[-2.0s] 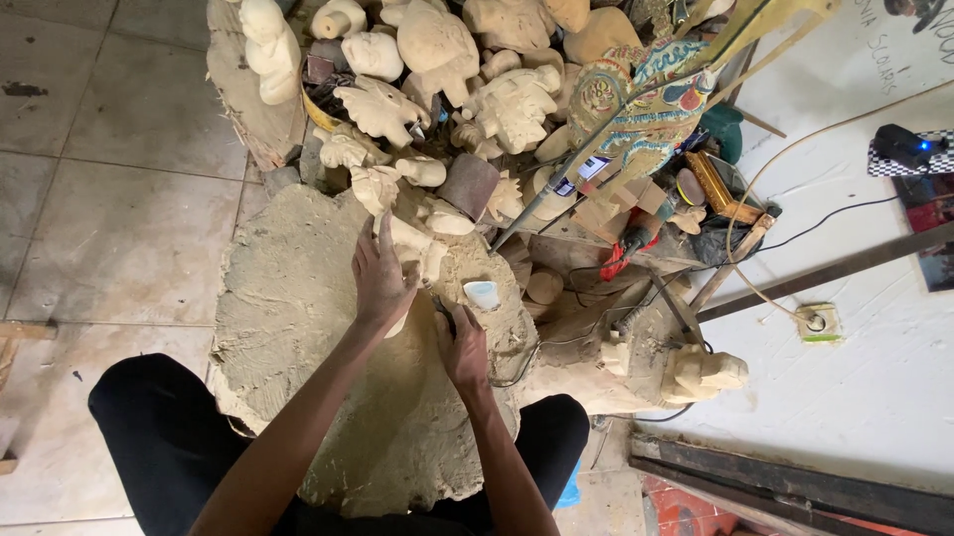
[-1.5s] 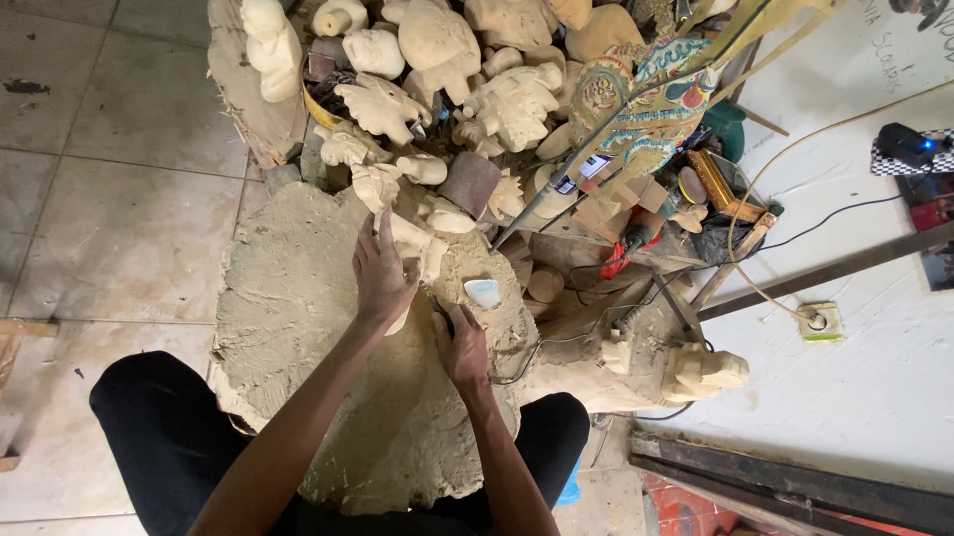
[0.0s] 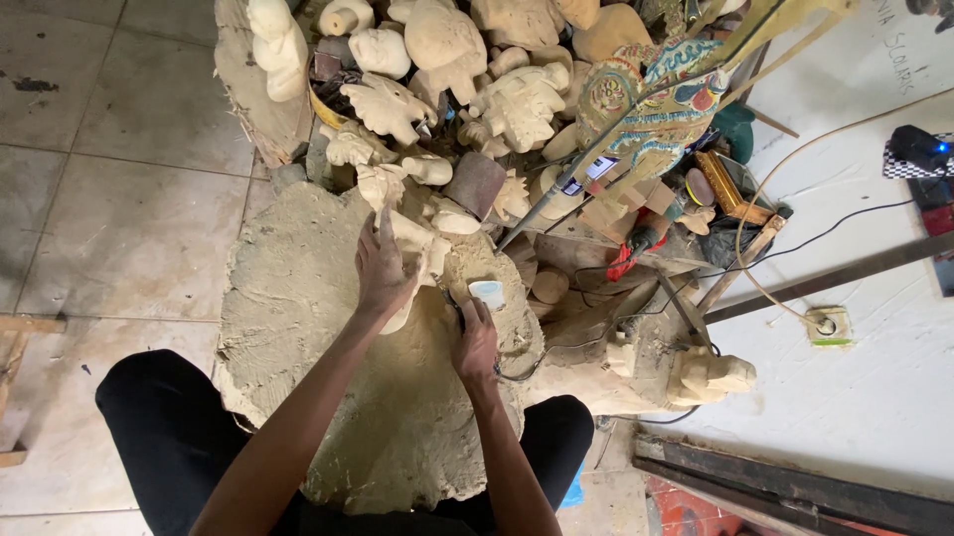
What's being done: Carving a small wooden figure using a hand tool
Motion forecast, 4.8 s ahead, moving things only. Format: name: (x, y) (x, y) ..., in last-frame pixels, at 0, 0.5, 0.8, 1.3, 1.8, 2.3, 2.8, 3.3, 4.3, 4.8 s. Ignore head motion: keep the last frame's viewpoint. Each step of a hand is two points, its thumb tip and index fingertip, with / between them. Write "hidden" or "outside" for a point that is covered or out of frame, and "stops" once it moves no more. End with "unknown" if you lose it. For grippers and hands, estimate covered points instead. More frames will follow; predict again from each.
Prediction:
corded rotary carving tool: (456, 311) (453, 310) (453, 309) (470, 297) (461, 301) (474, 292) (469, 294) (465, 290) stops
left hand: (420, 263)/(387, 204) (420, 261)/(386, 203) (421, 262)/(387, 203) (422, 269)/(394, 206) (422, 267)/(403, 209) (440, 264)/(412, 205) (433, 262)/(403, 210) stops
right hand: (444, 302)/(450, 304) (442, 304)/(443, 297) (445, 302)/(446, 298) (458, 293)/(461, 284) (446, 292)/(453, 293) (464, 284)/(465, 285) (462, 288)/(464, 281) (456, 288)/(457, 283) stops

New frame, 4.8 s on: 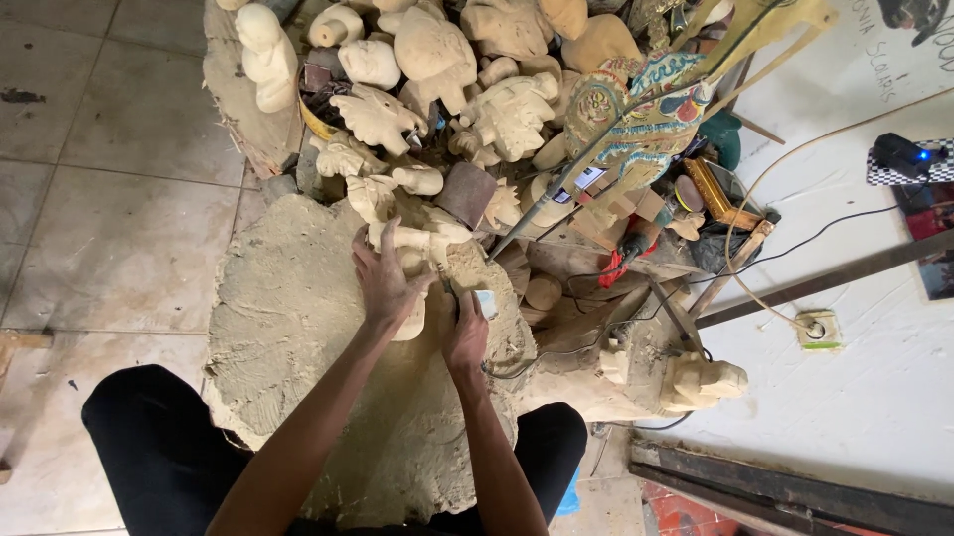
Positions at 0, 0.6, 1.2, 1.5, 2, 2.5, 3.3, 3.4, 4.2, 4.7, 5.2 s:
small pale wooden figure: (411, 266) (408, 268) (408, 268) (409, 267) (407, 267) (407, 268) (406, 267) (408, 268) (423, 265) (432, 265) (431, 266)
left hand: (429, 271)/(398, 218) (426, 272)/(393, 219) (425, 272)/(393, 221) (426, 272)/(394, 220) (425, 271)/(390, 219) (423, 272)/(390, 220) (423, 272)/(390, 221) (425, 270)/(392, 220) (430, 288)/(418, 217) (432, 290)/(426, 227) (428, 292)/(419, 226)
right hand: (444, 299)/(446, 294) (440, 297)/(446, 304) (445, 297)/(448, 298) (443, 296)/(452, 307) (437, 299)/(442, 297) (447, 292)/(449, 291) (450, 290)/(449, 289) (447, 291)/(450, 297) (451, 295)/(452, 285) (462, 291)/(464, 281) (463, 289)/(464, 281)

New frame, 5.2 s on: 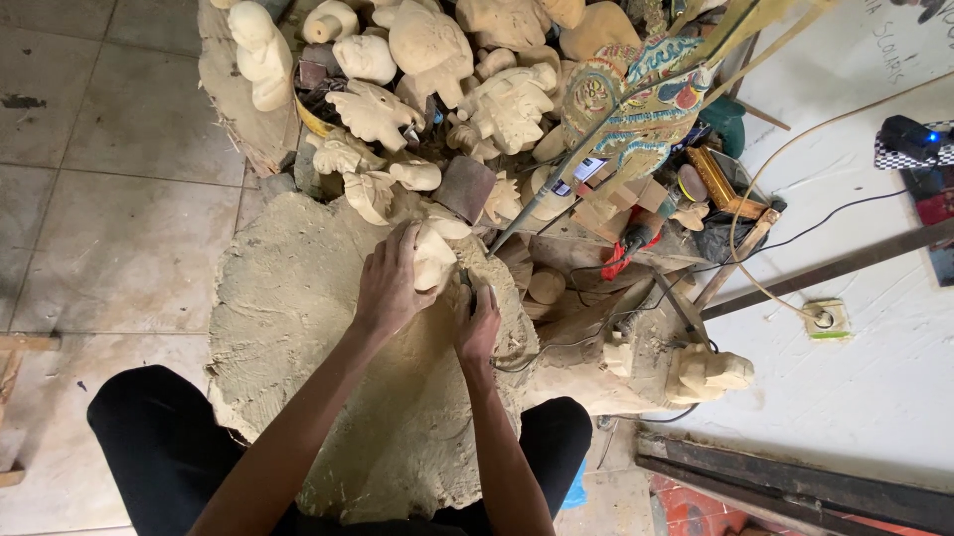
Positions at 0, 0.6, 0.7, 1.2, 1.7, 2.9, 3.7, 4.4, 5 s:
left hand: (427, 288)/(417, 222) (429, 286)/(415, 223) (430, 287)/(417, 226) (442, 283)/(422, 230) (446, 285)/(441, 234) (445, 290)/(445, 235) (445, 290)/(443, 237) (443, 288)/(442, 232) (441, 293)/(431, 228)

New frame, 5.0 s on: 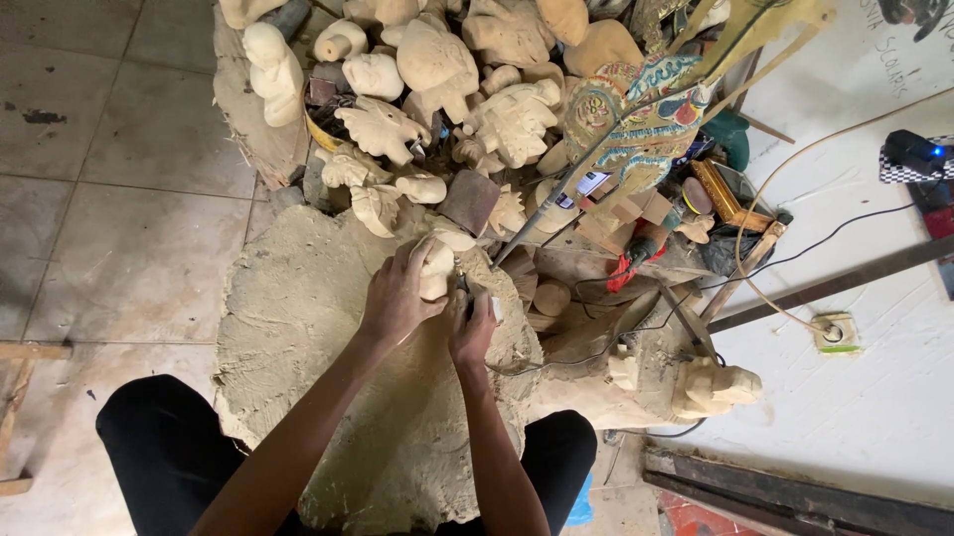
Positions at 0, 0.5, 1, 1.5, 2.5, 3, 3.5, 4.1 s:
small pale wooden figure: (434, 270) (438, 268) (429, 264) (411, 264) (414, 267) (421, 276) stops
left hand: (442, 300)/(433, 236) (441, 299)/(438, 236) (432, 290)/(427, 222) (429, 272)/(432, 231) (428, 274)/(441, 234) (432, 284)/(447, 239) (420, 283)/(441, 248) (420, 287)/(434, 249)

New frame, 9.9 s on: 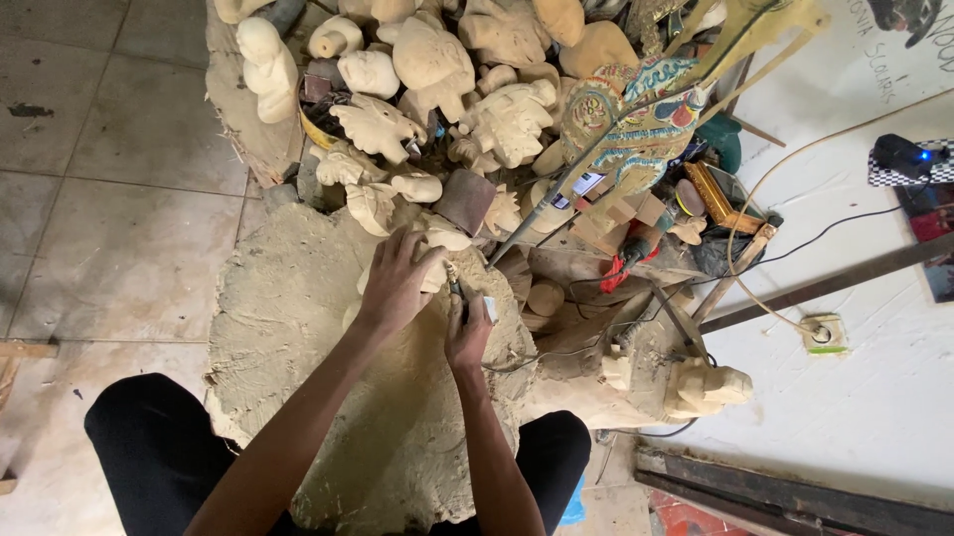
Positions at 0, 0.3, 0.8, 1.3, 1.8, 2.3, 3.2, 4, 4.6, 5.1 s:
small pale wooden figure: (422, 277) (426, 274) (423, 273) (421, 272) (424, 274) (424, 275) (400, 274) (412, 273) stops
left hand: (425, 286)/(441, 251) (422, 285)/(440, 247) (420, 285)/(432, 248) (420, 285)/(431, 249) (419, 286)/(431, 250) (420, 286)/(435, 248) (419, 283)/(425, 228) (416, 284)/(426, 238) stops

